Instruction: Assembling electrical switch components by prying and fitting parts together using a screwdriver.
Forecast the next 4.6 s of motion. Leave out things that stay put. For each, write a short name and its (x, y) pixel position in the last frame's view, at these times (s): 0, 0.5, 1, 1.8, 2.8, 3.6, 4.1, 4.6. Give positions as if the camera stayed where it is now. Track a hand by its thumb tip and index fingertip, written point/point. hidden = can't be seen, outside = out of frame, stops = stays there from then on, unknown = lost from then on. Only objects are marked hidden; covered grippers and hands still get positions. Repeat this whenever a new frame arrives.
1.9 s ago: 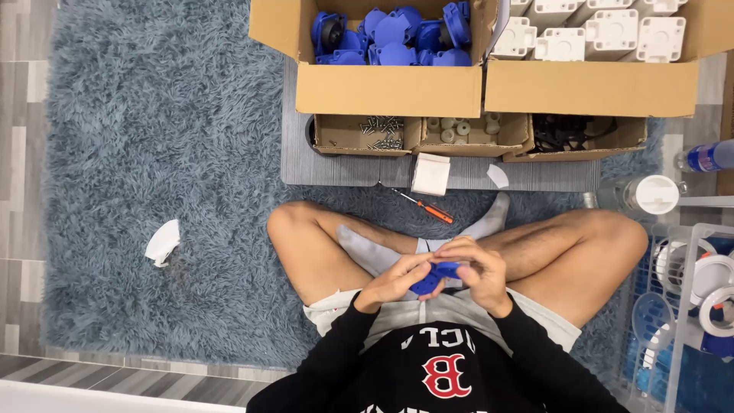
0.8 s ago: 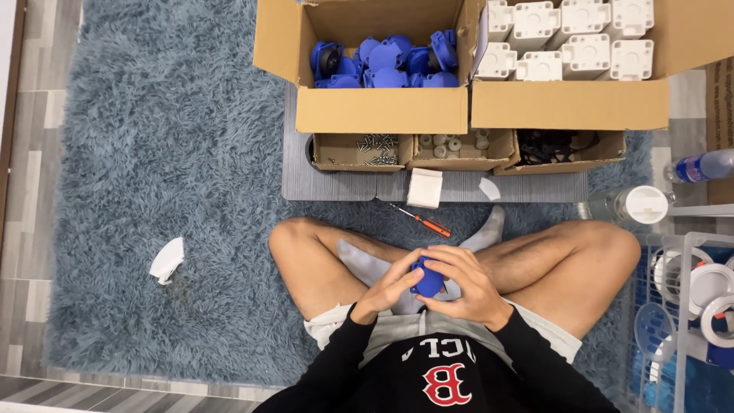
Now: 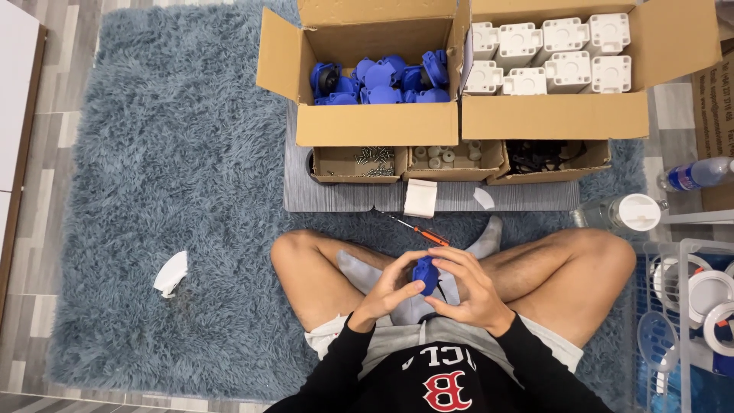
left hand: (425, 286)/(432, 254) (426, 284)/(433, 253) (425, 283)/(434, 255) (425, 284)/(435, 257) (413, 267)/(438, 255) (412, 260)/(440, 272) (417, 260)/(445, 287) (415, 263)/(436, 257)
right hand: (424, 293)/(432, 259) (424, 293)/(432, 259) (422, 294)/(430, 258) (420, 297)/(428, 259) (425, 293)/(423, 256) (436, 292)/(431, 269) (461, 255)/(450, 272) (419, 296)/(421, 253)

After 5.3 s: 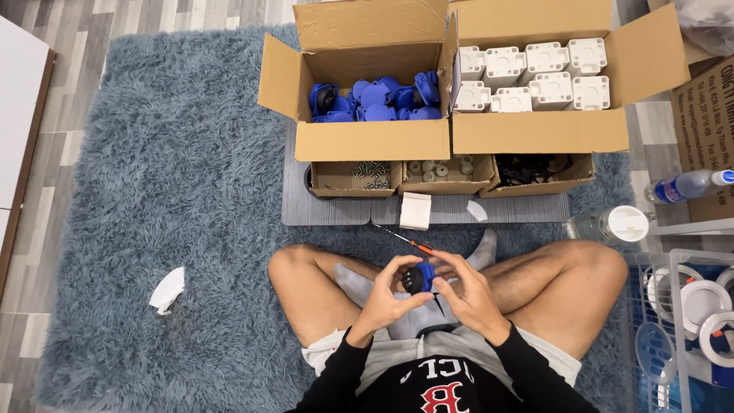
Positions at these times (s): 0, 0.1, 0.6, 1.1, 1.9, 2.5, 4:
left hand: (435, 301)/(423, 262) (438, 302)/(425, 262) (401, 265)/(420, 255) (422, 283)/(419, 251) (425, 296)/(414, 243) (409, 266)/(428, 256) (408, 269)/(430, 268)
right hand: (434, 277)/(432, 252) (432, 279)/(429, 257) (429, 282)/(427, 265) (431, 278)/(426, 257) (423, 288)/(430, 257) (414, 297)/(416, 272) (423, 303)/(419, 272)

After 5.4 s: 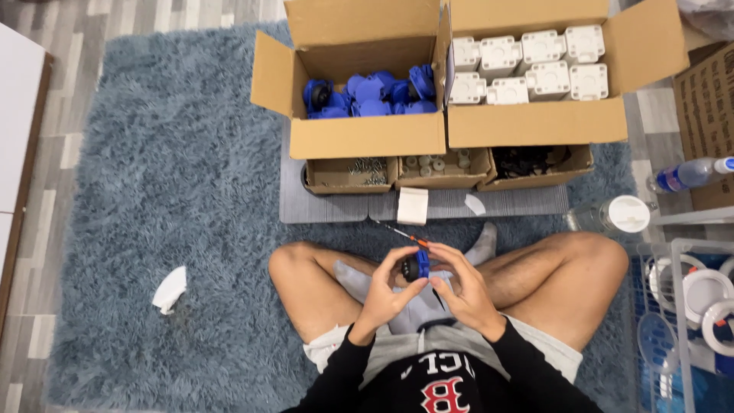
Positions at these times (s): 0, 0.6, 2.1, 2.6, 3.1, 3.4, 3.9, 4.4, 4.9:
blue flip-lid socket with black back: (416, 265) (434, 266) (418, 266) hidden hidden hidden hidden hidden hidden
white square plastic housing: (413, 205) (413, 205) (413, 205) (413, 205) (413, 205) (413, 205) (405, 206) (415, 222) (411, 218)
left hand: (431, 285)/(421, 249) (433, 283)/(416, 244) (428, 285)/(415, 250) (347, 175)/(325, 159) unknown
right hand: (432, 275)/(430, 248) (427, 279)/(433, 249) (422, 283)/(430, 263) (427, 285)/(433, 259) (434, 276)/(439, 267) (427, 259)/(444, 266) (446, 255)/(476, 279) (470, 236)/(495, 270) (460, 220)/(473, 212)

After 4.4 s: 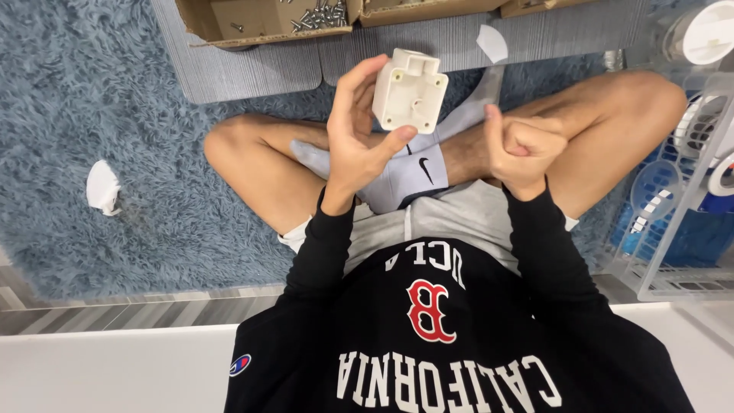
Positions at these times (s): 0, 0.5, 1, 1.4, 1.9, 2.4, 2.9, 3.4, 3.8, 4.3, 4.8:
white square plastic housing: (409, 94) (405, 92) (414, 90) (422, 83) (423, 84) (422, 82) (420, 82) (427, 85) stops
thin translucent plastic piece: (492, 44) (492, 44) (490, 54) (494, 72) (427, 84) (406, 86) (407, 84) (450, 64) (439, 50) stops
left hand: (416, 132)/(380, 61) (439, 129)/(392, 58) (438, 99)/(419, 46) (432, 92)/(415, 37) (429, 89)/(413, 37) (423, 91)/(410, 39) (424, 93)/(409, 41) (429, 99)/(415, 39) stops
right hand: (491, 106)/(524, 160) (478, 78)/(503, 65) (479, 65)/(494, 49) (494, 69)/(500, 58) (426, 78)/(428, 66) (409, 89)/(400, 78) (410, 92)/(400, 81) (454, 63)/(455, 50) (443, 60)/(440, 45) stops

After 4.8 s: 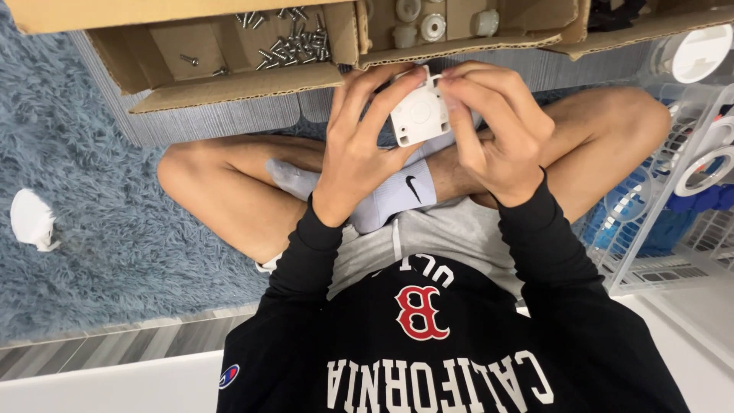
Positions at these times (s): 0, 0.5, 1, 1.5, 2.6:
right hand: (447, 97)/(446, 83) (447, 97)/(445, 86) (446, 98)/(446, 85) (447, 100)/(447, 88) (453, 118)/(450, 108)

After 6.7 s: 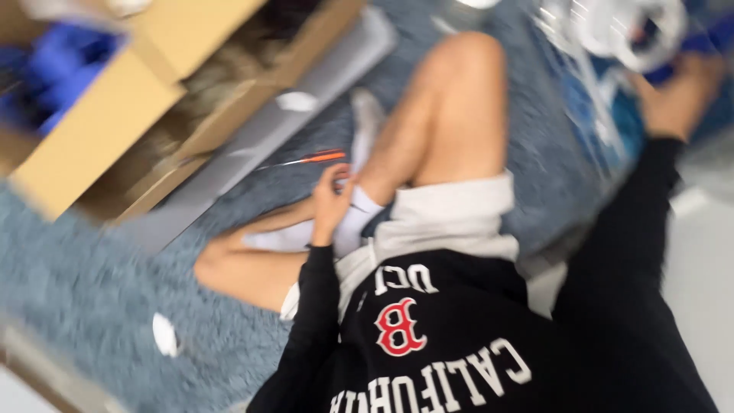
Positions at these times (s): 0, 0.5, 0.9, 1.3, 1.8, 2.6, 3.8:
assembled white and blue socket box: (663, 73) (652, 47) (543, 69) (352, 107) (217, 177) stops
left hand: (353, 180)/(344, 166) (340, 177)/(330, 163) (334, 182)/(324, 169) (260, 202)/(238, 179) (196, 199)/(183, 182) (218, 181)/(189, 184) (209, 182)/(167, 178)
right hand: (625, 73)/(668, 58) (627, 57)/(666, 34) unknown

